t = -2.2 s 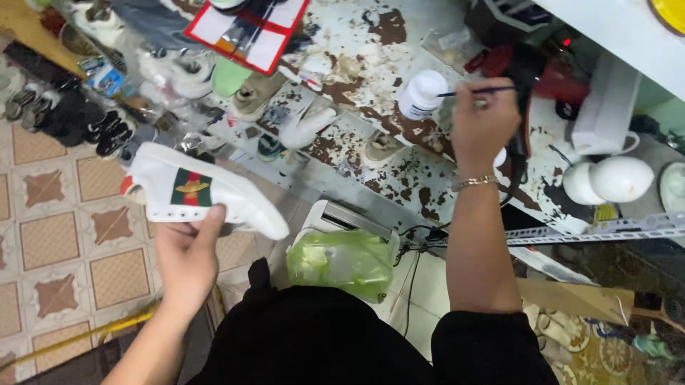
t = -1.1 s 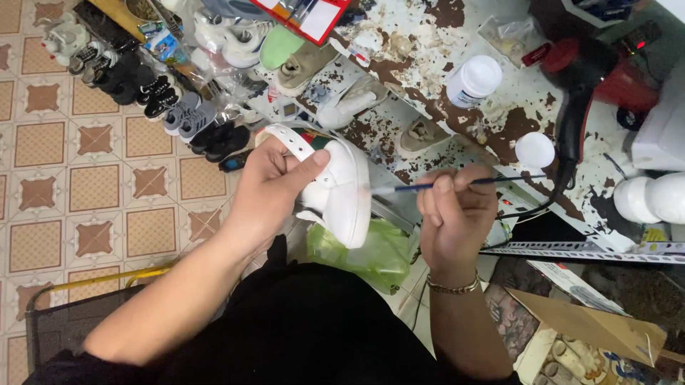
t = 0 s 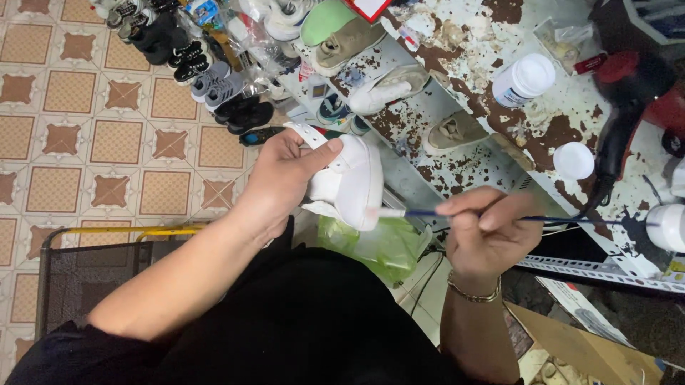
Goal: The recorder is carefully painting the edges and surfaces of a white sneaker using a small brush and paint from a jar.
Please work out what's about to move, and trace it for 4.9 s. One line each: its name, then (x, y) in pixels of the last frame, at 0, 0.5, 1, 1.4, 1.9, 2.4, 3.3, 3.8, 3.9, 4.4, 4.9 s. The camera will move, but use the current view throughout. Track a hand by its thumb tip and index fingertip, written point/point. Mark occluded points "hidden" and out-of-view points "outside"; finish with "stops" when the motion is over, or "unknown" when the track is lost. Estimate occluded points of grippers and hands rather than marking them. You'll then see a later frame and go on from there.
white sneaker with green and red stripe: (340, 171) (339, 166) (325, 151) (328, 156) (335, 133) (423, 37) outside stops
thin blue paintbrush: (508, 218) (523, 212) (512, 217) (510, 207) (500, 210) (535, 227) (535, 108) stops
small white paint jar: (523, 80) (523, 80) (523, 80) (523, 80) (523, 80) (523, 80) (524, 69) (513, 76) (512, 75) (500, 70) (507, 61)
round white jar lid: (574, 160) (574, 160) (574, 160) (574, 160) (574, 160) (574, 160) (563, 147) (586, 119) (576, 95) (525, 54) (518, 48)
left hand: (337, 144)/(341, 145) (335, 140)/(335, 141) (333, 142)/(324, 128) (331, 143)/(327, 132) (353, 148)/(348, 125) (421, 109)/(411, 89) (506, 107)/(514, 27) (494, 111)/(504, 65) (493, 111)/(505, 66) (493, 106)/(505, 66) (502, 98)/(511, 34)
right hand: (458, 214)/(485, 214) (475, 201)/(497, 209) (474, 201)/(488, 208) (473, 203)/(487, 206) (486, 204)/(500, 209) (512, 233)/(520, 211) (549, 127)/(572, 114) (538, 146)/(574, 108) (537, 123)/(572, 80) (498, 84)/(515, 35) (500, 87)/(500, 57)

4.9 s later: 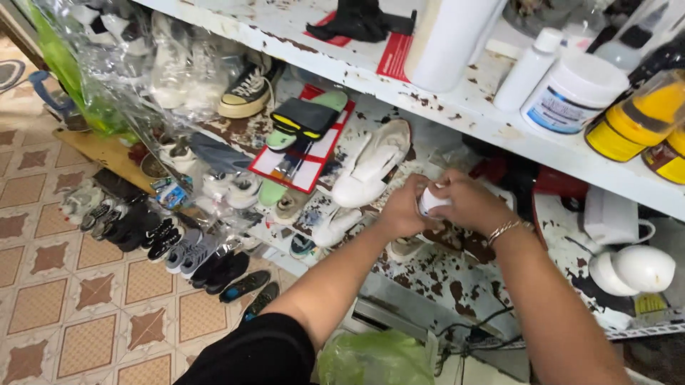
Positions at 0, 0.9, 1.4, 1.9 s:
small white paint jar: (430, 205) (389, 223) hidden hidden
round white jar lid: (435, 199) (393, 210) hidden hidden
left hand: (438, 227)/(426, 181) (405, 243)/(389, 188) unknown
right hand: (433, 220)/(425, 199) outside/(504, 381) outside outside

